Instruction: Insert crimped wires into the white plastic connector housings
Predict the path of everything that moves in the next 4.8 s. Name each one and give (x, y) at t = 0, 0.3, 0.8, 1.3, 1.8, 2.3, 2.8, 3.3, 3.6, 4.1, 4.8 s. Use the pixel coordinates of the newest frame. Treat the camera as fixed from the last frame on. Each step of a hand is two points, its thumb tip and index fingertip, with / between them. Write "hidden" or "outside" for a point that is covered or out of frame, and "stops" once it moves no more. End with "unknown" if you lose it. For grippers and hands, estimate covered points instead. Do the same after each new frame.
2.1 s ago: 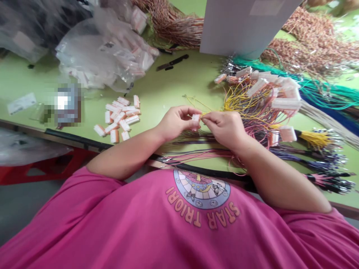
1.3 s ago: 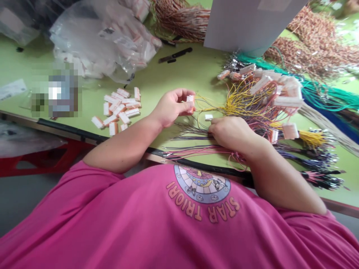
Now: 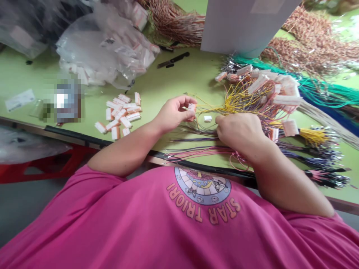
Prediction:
white and orange connector housing: (192, 111) (195, 113) (197, 117) (197, 119) (197, 115) (191, 112) (195, 115) (196, 117) stops
gray crimped wire: hidden (204, 132) (207, 115) (205, 117) (203, 117) hidden hidden hidden hidden hidden hidden
purple crimped wire: hidden hidden hidden hidden hidden hidden (188, 152) (205, 120) (203, 119) (202, 121) (203, 122)
left hand: (195, 114)/(196, 104) (198, 115)/(198, 106) (203, 118)/(200, 110) (205, 121)/(201, 113) (204, 117)/(200, 110) (194, 114)/(196, 104) (201, 117)/(200, 108) (202, 117)/(202, 109) (204, 119)/(200, 111) (206, 117)/(201, 113) (208, 122)/(202, 115)
right hand: (222, 124)/(219, 127) (211, 133)/(205, 136) (213, 116)/(207, 118) (209, 119)/(205, 121) (207, 120)/(204, 122) (204, 140)/(203, 143) (197, 150)/(191, 153) (208, 122)/(206, 125) (209, 123)/(208, 127) (205, 123)/(205, 127) (205, 123)/(204, 126)

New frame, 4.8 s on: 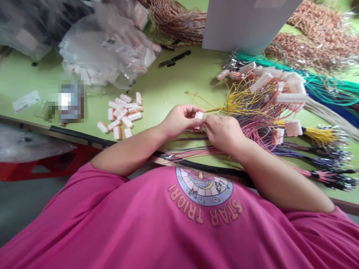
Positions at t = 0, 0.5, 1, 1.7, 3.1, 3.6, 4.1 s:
white and orange connector housing: (199, 118) (197, 115) (194, 115) (195, 117) (266, 99) (290, 113) hidden
pink crimped wire: hidden hidden (191, 153) (184, 166) hidden hidden hidden
left hand: (209, 121)/(203, 114) (205, 117)/(202, 108) (198, 117)/(200, 107) (199, 120)/(202, 110) (210, 153)/(218, 129) (203, 152)/(217, 132) (144, 99)/(141, 96)
right hand: (206, 123)/(206, 125) (212, 122)/(210, 126) (202, 153)/(204, 155) (196, 164)/(188, 163) (272, 114)/(265, 113) (282, 127)/(284, 134) (276, 109)/(267, 116)

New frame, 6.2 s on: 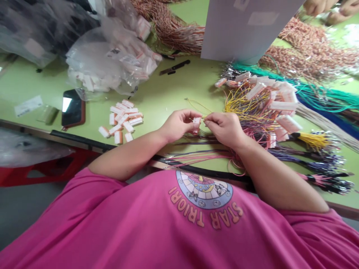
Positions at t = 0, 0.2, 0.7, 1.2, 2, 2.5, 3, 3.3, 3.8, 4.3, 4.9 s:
white and orange connector housing: (196, 125) (197, 126) (196, 123) (189, 114) (191, 115) (197, 125) (196, 124) (197, 126) (197, 128) (191, 117) (191, 118)
yellow crimped wire: (204, 120) (203, 121) (204, 118) (206, 114) (208, 114) (211, 117) (209, 118) (209, 117) (207, 119) (208, 115) (208, 116)
gray crimped wire: hidden hidden hidden hidden (210, 135) (206, 124) (204, 123) (205, 123) (203, 124) (211, 119) (212, 120)
left hand: (204, 127)/(201, 119) (204, 129)/(203, 121) (202, 124)/(199, 116) (193, 115)/(192, 108) (195, 117)/(194, 108) (202, 126)/(201, 118) (204, 128)/(201, 119) (203, 129)/(201, 120) (207, 131)/(202, 122) (193, 119)/(194, 110) (193, 120)/(195, 112)
right hand: (206, 121)/(202, 124) (205, 122)/(202, 126) (207, 121)/(204, 121) (206, 128)/(206, 129) (214, 134)/(213, 138) (211, 124)/(205, 126) (208, 125)/(206, 132) (208, 123)/(206, 128) (204, 123)/(203, 129) (214, 144)/(213, 148) (214, 145)/(213, 146)

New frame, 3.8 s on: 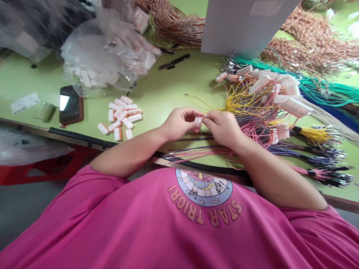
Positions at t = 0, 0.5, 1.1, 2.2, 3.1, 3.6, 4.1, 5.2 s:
white and orange connector housing: (197, 123) (191, 112) (191, 113) (193, 114) (191, 109) (195, 116) (197, 119) (197, 120)
gray crimped wire: (204, 120) (212, 115) (212, 115) (213, 116) (211, 114) hidden hidden hidden
purple crimped wire: hidden hidden hidden hidden (183, 143) (198, 141) (206, 118) (205, 122)
left hand: (208, 126)/(203, 117) (193, 114)/(195, 105) (194, 115)/(195, 107) (195, 117)/(197, 108) (193, 112)/(195, 103) (199, 118)/(199, 109) (203, 119)/(202, 111) (204, 120)/(200, 114)
right hand: (204, 118)/(204, 125) (215, 139)/(214, 143) (215, 140)/(213, 142) (196, 140)/(196, 142) (195, 132)/(196, 133) (203, 141)/(197, 144) (209, 121)/(206, 125) (207, 123)/(204, 122)

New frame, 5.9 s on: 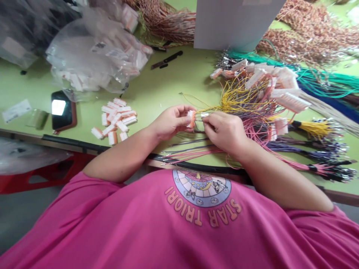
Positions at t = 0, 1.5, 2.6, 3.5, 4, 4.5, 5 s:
white and orange connector housing: (191, 120) (187, 117) (190, 120) (212, 104) (284, 124) (273, 110) (273, 110)
pink crimped wire: hidden (188, 154) (199, 128) (225, 113) hidden hidden hidden
left hand: (197, 120)/(195, 112) (191, 121)/(192, 110) (196, 123)/(195, 112) (205, 142)/(208, 120) (202, 156)/(212, 137) (132, 104)/(130, 101) (128, 102)/(121, 97)
right hand: (205, 122)/(203, 128) (201, 155)/(202, 159) (204, 129)/(202, 134) (222, 116)/(221, 121) (281, 132)/(285, 136) (272, 136)/(302, 152) (208, 110)/(207, 109)

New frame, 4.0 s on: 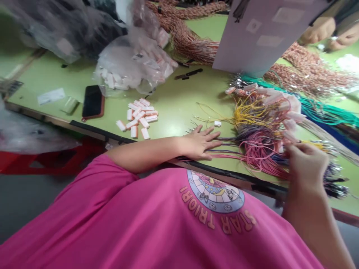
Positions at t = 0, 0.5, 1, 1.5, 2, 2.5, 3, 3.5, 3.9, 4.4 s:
white and orange connector housing: (290, 137) (284, 123) stops
white and orange connector housing: hidden hidden (145, 95) (195, 116) (212, 132) (208, 125) (211, 126) stops
yellow crimped wire: hidden hidden (208, 114) (216, 117) (229, 109) (232, 103) (221, 121) (219, 124) stops
left hand: (213, 159)/(223, 143) (158, 104)/(156, 102) (152, 103)/(147, 98) (197, 121)/(201, 111) (209, 136)/(211, 137) (204, 128)/(208, 127) (216, 130)/(215, 120) (220, 131)/(215, 122) stops
right hand: (285, 147)/(289, 150) (277, 148)/(303, 164) (222, 119)/(220, 119) (223, 121)/(219, 121) (233, 108)/(228, 110) (231, 105)/(229, 107) (225, 123)/(220, 128) (223, 124)/(219, 129) stops

